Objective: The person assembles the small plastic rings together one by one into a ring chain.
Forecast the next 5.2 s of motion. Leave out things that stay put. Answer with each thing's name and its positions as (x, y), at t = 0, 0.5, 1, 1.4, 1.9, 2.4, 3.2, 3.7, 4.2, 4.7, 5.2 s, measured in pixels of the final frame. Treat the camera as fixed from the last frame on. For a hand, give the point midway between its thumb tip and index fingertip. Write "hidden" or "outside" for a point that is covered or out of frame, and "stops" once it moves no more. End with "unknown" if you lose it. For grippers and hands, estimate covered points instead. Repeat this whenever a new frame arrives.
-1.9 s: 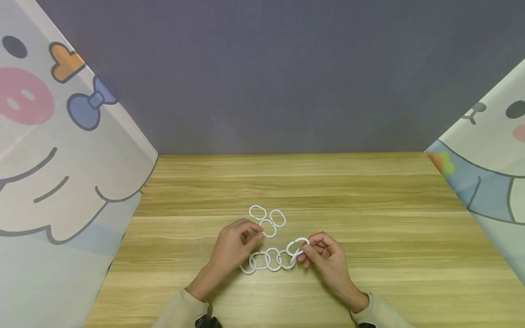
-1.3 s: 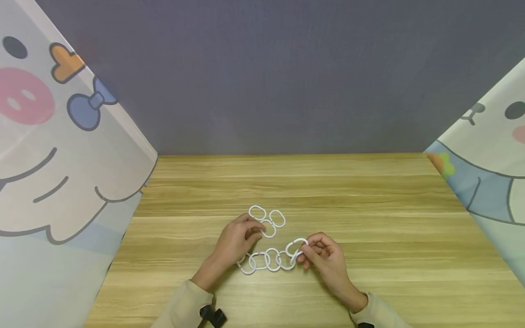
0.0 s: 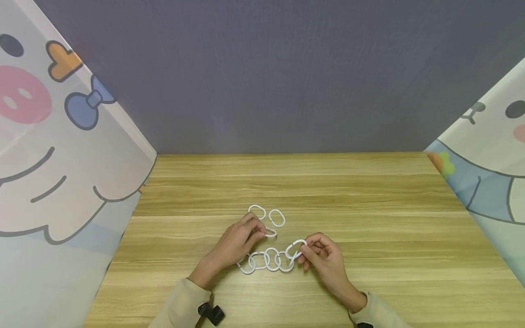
white plastic ring: (268, 233) (267, 229) (273, 228) (278, 233) (281, 238) (284, 241) (282, 240) (281, 237) (286, 236) (292, 239) (296, 237)
left hand: (264, 239) (262, 231) (266, 231) (271, 234) (276, 239) (279, 243) (279, 240) (276, 239) (280, 243) (285, 251) (288, 247)

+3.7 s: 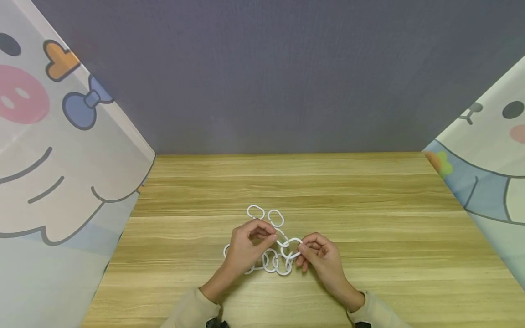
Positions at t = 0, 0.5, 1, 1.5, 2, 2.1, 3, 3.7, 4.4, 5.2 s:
white plastic ring chain: (271, 261) (272, 263) (273, 263) (275, 264) (275, 264) (275, 264) (284, 263) (290, 253) (297, 247) (300, 247)
white plastic ring: (280, 237) (285, 236) (291, 239) (295, 237) (298, 238) (299, 239) (321, 244) (342, 235) (352, 235) (347, 233)
left hand: (275, 240) (279, 243) (284, 252) (287, 247) (284, 247) (283, 246) (267, 245) (235, 252) (234, 250) (258, 241)
right hand: (301, 252) (297, 252) (299, 251) (304, 250) (306, 249) (307, 250) (332, 249) (354, 240) (364, 238) (337, 233)

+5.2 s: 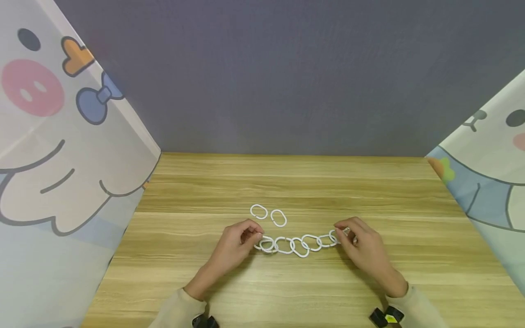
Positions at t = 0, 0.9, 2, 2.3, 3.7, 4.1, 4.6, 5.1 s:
white plastic ring chain: (302, 246) (311, 239) (315, 239) stops
white plastic ring: (258, 211) (258, 211) (260, 212) (260, 215) (273, 236) (276, 242) (273, 238) (265, 238)
left hand: (260, 240) (265, 242) (253, 211) (253, 213) (267, 234) (271, 240) (266, 238) (262, 233)
right hand: (339, 234) (277, 262) (279, 257) (280, 256) (279, 255) (281, 253) stops

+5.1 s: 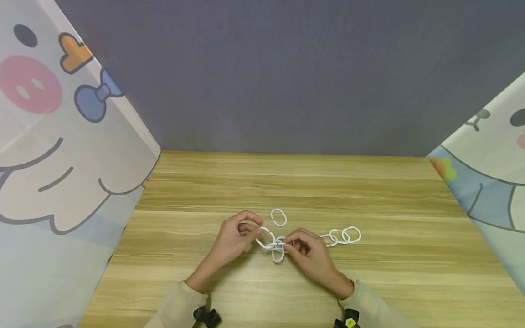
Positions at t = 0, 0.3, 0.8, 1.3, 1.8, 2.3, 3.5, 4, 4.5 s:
white plastic ring: (265, 238) (263, 237) (268, 236) (276, 241) (276, 240) (276, 242) stops
white plastic ring: (279, 217) (279, 217) (279, 217) (279, 217) (279, 217) (279, 217) (271, 222) (272, 221) (281, 230)
left hand: (262, 233) (259, 230) (262, 231) (270, 238) (268, 224) (274, 212) (267, 217) (267, 216) (278, 225)

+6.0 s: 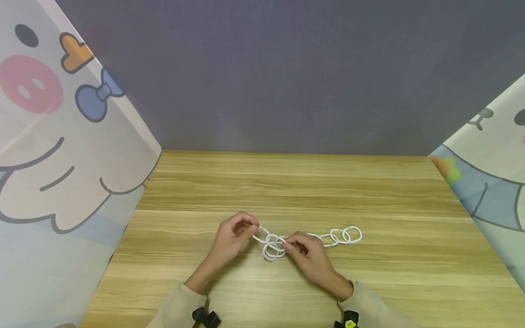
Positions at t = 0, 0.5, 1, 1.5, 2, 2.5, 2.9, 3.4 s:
white plastic ring chain: (313, 237) (285, 244) (293, 246) (292, 245) (291, 245) (286, 234) (285, 214) (281, 197)
white plastic ring: (352, 235) (352, 235) (352, 235) (353, 235) (353, 235) (356, 225) (361, 208) (349, 195)
white plastic ring: (275, 241) (261, 245) (251, 240) (243, 237) (239, 237) (231, 222) (230, 207) (228, 190)
white plastic ring: (260, 234) (250, 230) (238, 227) (229, 231) (223, 232) (215, 217) (214, 203) (213, 189)
left hand: (256, 230) (243, 226) (231, 223) (223, 226) (219, 228) (207, 216) (203, 202) (200, 189)
right hand: (282, 252) (286, 249) (320, 238) (350, 232) (359, 233) (368, 224) (376, 208) (362, 194)

